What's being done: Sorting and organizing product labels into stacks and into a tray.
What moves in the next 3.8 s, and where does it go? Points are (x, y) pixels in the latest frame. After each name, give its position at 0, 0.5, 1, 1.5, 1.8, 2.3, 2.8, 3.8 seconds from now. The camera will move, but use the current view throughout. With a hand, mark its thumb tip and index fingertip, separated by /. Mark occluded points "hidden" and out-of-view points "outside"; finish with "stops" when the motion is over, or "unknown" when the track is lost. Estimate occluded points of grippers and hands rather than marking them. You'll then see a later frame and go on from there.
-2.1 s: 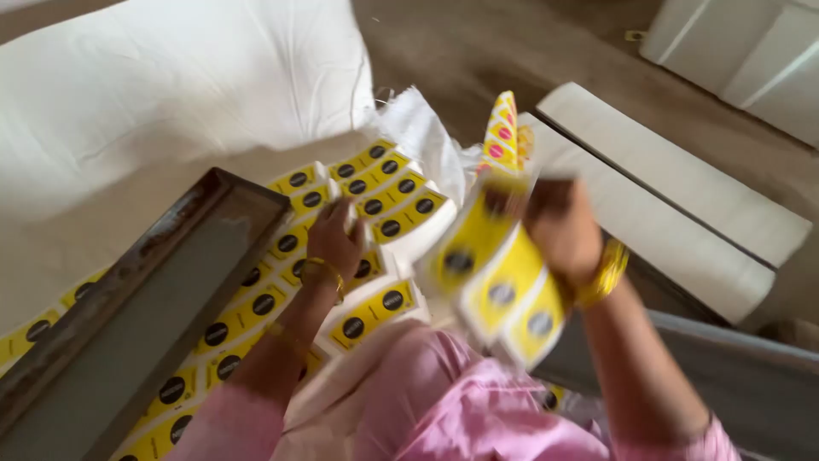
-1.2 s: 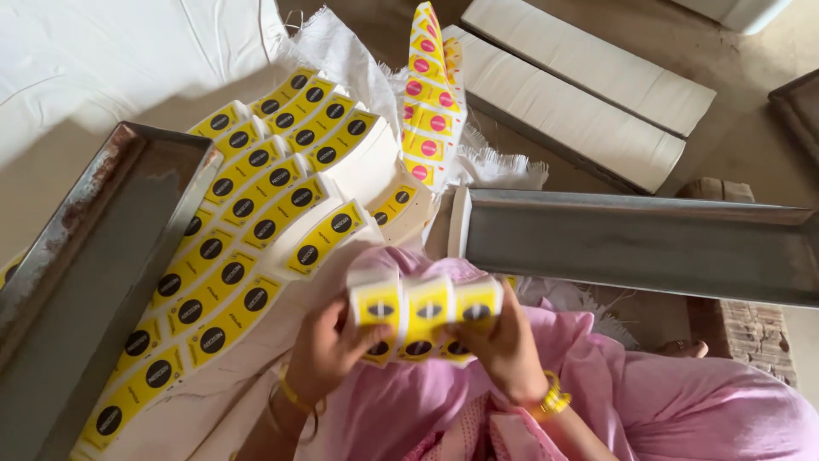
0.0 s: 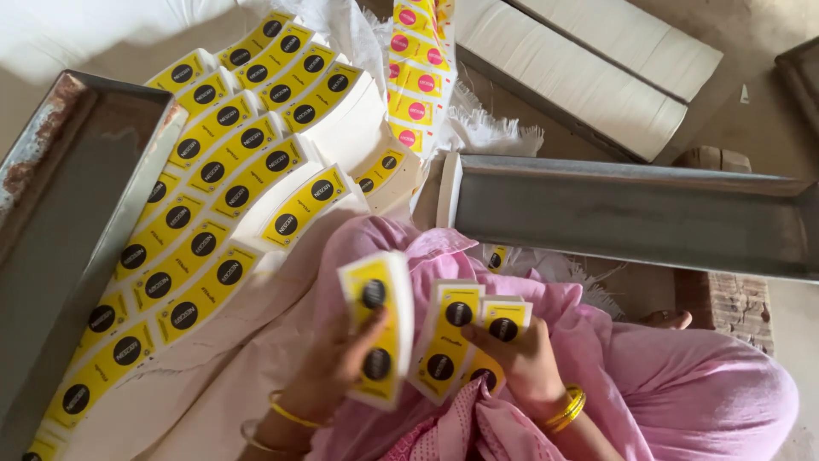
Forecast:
thick bundle of yellow labels with black circles: (433, 336) (475, 329) (476, 317) (464, 301) (437, 290) (393, 288) (394, 312) (381, 305)
left hand: (385, 319)/(397, 318) (472, 328)/(460, 310) (461, 308)/(454, 288) (442, 293)/(445, 280) (418, 327)/(391, 258) (323, 322)/(312, 272) (342, 327)/(310, 255) (346, 273)/(337, 226)
right hand: (470, 331)/(468, 327) (502, 320)/(503, 314) (505, 290)/(506, 279) (513, 270)/(502, 266) (427, 311)/(441, 251) (390, 309)/(382, 261) (391, 334)/(378, 284) (372, 343)/(365, 265)

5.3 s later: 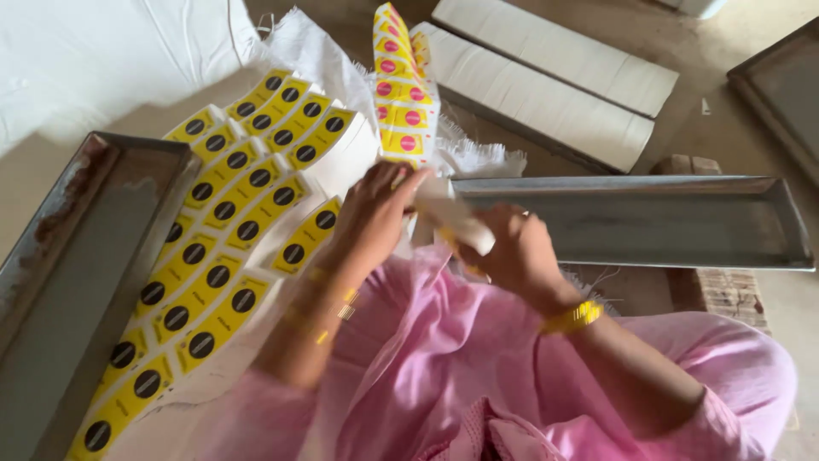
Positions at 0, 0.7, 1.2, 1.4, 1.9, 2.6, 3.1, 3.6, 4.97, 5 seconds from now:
thick bundle of yellow labels with black circles: (450, 224) (460, 215) (456, 219) (460, 217) (467, 217) (465, 216) (467, 222) (467, 222) hidden hidden
stack of yellow labels with black circles: hidden hidden hidden hidden hidden (321, 146) (335, 138) (318, 116) (316, 133) (315, 133)
left hand: (406, 202)/(426, 169) (436, 229)/(434, 188) (445, 230)/(457, 201) (449, 234)/(457, 190) (448, 240)/(474, 204) (453, 237)/(474, 204) (357, 138)/(335, 105) (330, 129)/(317, 108) (271, 133)/(272, 107) (271, 133)/(272, 106)
right hand: (459, 245)/(472, 217) (471, 216)/(482, 203) (467, 223)/(464, 213) (465, 227)/(464, 210) (465, 223)/(471, 211) (462, 232)/(469, 205) (490, 200)/(496, 179) (437, 153)/(431, 147) (303, 68)/(318, 79) (301, 69)/(312, 76)

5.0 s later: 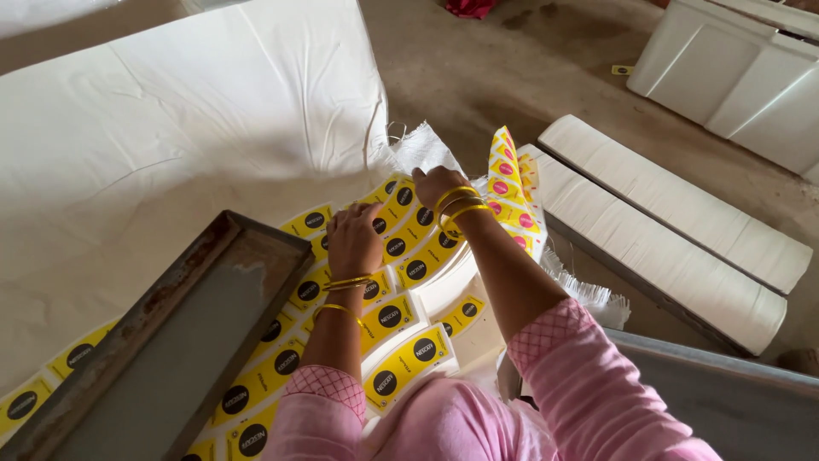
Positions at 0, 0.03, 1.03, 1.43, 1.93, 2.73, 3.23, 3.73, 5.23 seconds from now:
stack of yellow labels with black circles: (409, 233) (409, 233) (429, 249) (430, 250) (422, 248) (447, 404) outside (512, 400) (551, 367)
left hand: (369, 228)/(377, 203) (369, 227)/(377, 202) (405, 231)/(431, 215) (406, 227)/(432, 218) (415, 225)/(434, 223) (412, 289)/(419, 267) outside/(347, 453) (485, 379)/(486, 360) (520, 304)/(509, 271)
right hand: (415, 172)/(424, 182) (413, 173)/(419, 179) (438, 236)/(452, 239) (446, 233)/(454, 233) (417, 239)/(431, 241) (457, 423)/(449, 382) outside/(432, 453) (549, 431)/(548, 416) (561, 351)/(569, 333)

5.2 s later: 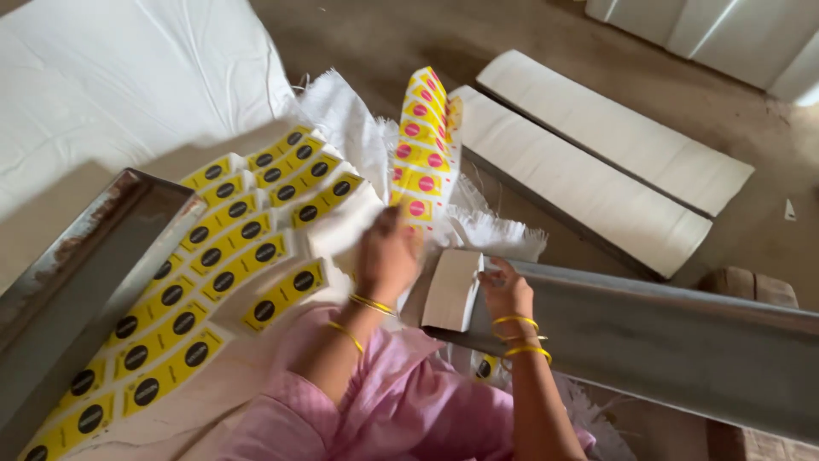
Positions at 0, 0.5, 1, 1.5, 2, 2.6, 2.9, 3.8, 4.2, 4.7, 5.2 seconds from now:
stack of yellow labels with black circles: (325, 201) (342, 187) (348, 179) (338, 197) (344, 197) (430, 173) (435, 267) (315, 379) (342, 391) (332, 392) (324, 372)
left hand: (417, 233)/(406, 203) (361, 200)/(344, 171) (349, 192)/(343, 181) (319, 179)/(328, 174) (314, 177)/(331, 173) (308, 182)/(330, 164) (300, 170)/(313, 155) (264, 417)/(254, 354) (322, 349)/(319, 329) (305, 351)/(307, 325) (262, 399)/(274, 355)
right hand: (478, 276)/(489, 260) (439, 260)/(435, 245) (354, 164)/(351, 179) (341, 189)/(356, 194) (355, 179)/(356, 186) (439, 173)/(442, 183) (460, 268)/(470, 259) (349, 381)/(331, 354) (353, 404)/(354, 358) (343, 413)/(335, 361) (364, 395)/(338, 356)

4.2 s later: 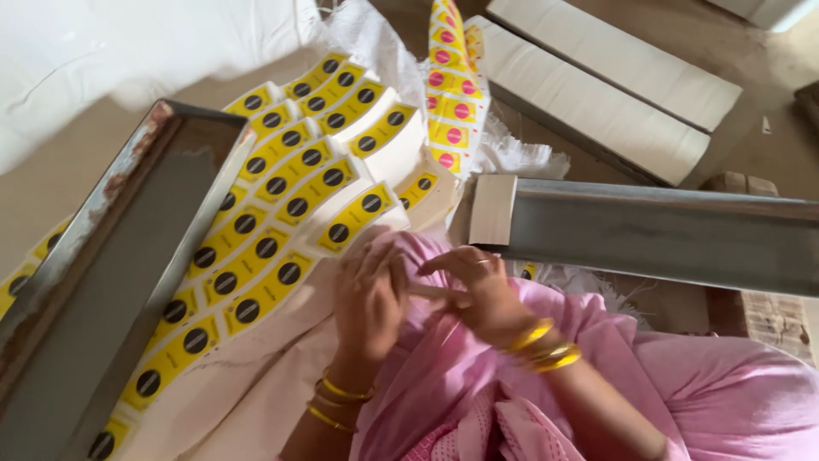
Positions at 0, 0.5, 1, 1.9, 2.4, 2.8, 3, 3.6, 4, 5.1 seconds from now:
stack of yellow labels with black circles: (429, 293) (420, 296) (403, 284) (407, 287) (515, 211) (523, 216) (517, 219) (518, 223) (520, 221) (519, 215)
left hand: (405, 262)/(396, 247) (389, 265)/(383, 244) (346, 314)/(343, 280) (385, 297)/(376, 261) (480, 175)/(491, 158) (511, 205)/(515, 188) (500, 233)/(508, 204) (498, 250)/(528, 219) (513, 265)/(524, 213) (395, 146)/(382, 121)
right hand: (433, 308)/(427, 272) (424, 317)/(414, 273) (438, 303)/(414, 270) (429, 303)/(413, 270) (523, 225)/(524, 214) (512, 227)/(520, 229) (523, 221)/(520, 212) (524, 211)/(519, 211) (521, 213)/(518, 215) (535, 187)/(534, 178)

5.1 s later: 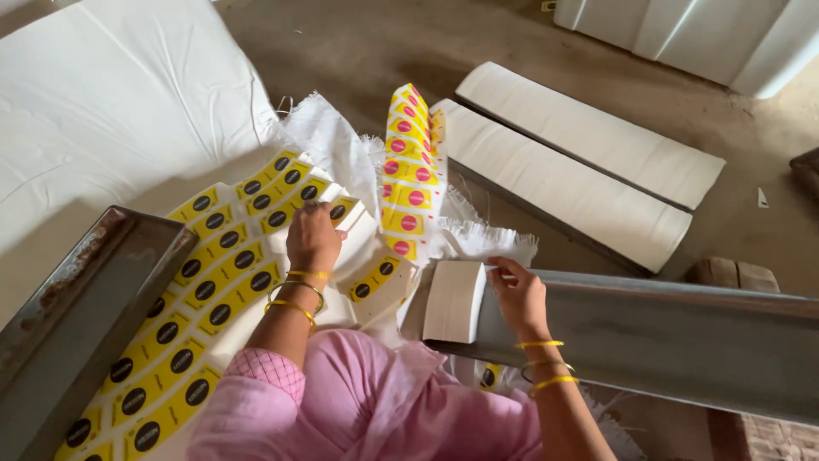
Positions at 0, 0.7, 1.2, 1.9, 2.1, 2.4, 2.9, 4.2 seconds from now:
stack of yellow labels with black circles: (330, 218) (345, 229) (333, 217) (463, 213) (404, 288) (338, 357) (299, 423) (365, 355)
left hand: (343, 234)/(328, 210) (321, 210)/(319, 208) (319, 219)/(327, 183) (297, 214)/(316, 190) (319, 212)/(315, 180) (322, 369)/(330, 347) (214, 459)/(239, 414) (345, 343)/(354, 334)
right hand: (491, 271)/(490, 261) (342, 213)/(352, 226) (328, 214)/(349, 218) (480, 190)/(480, 201) (401, 270)/(403, 250) (352, 366)/(360, 346) (350, 431)/(327, 398) (384, 385)/(379, 364)

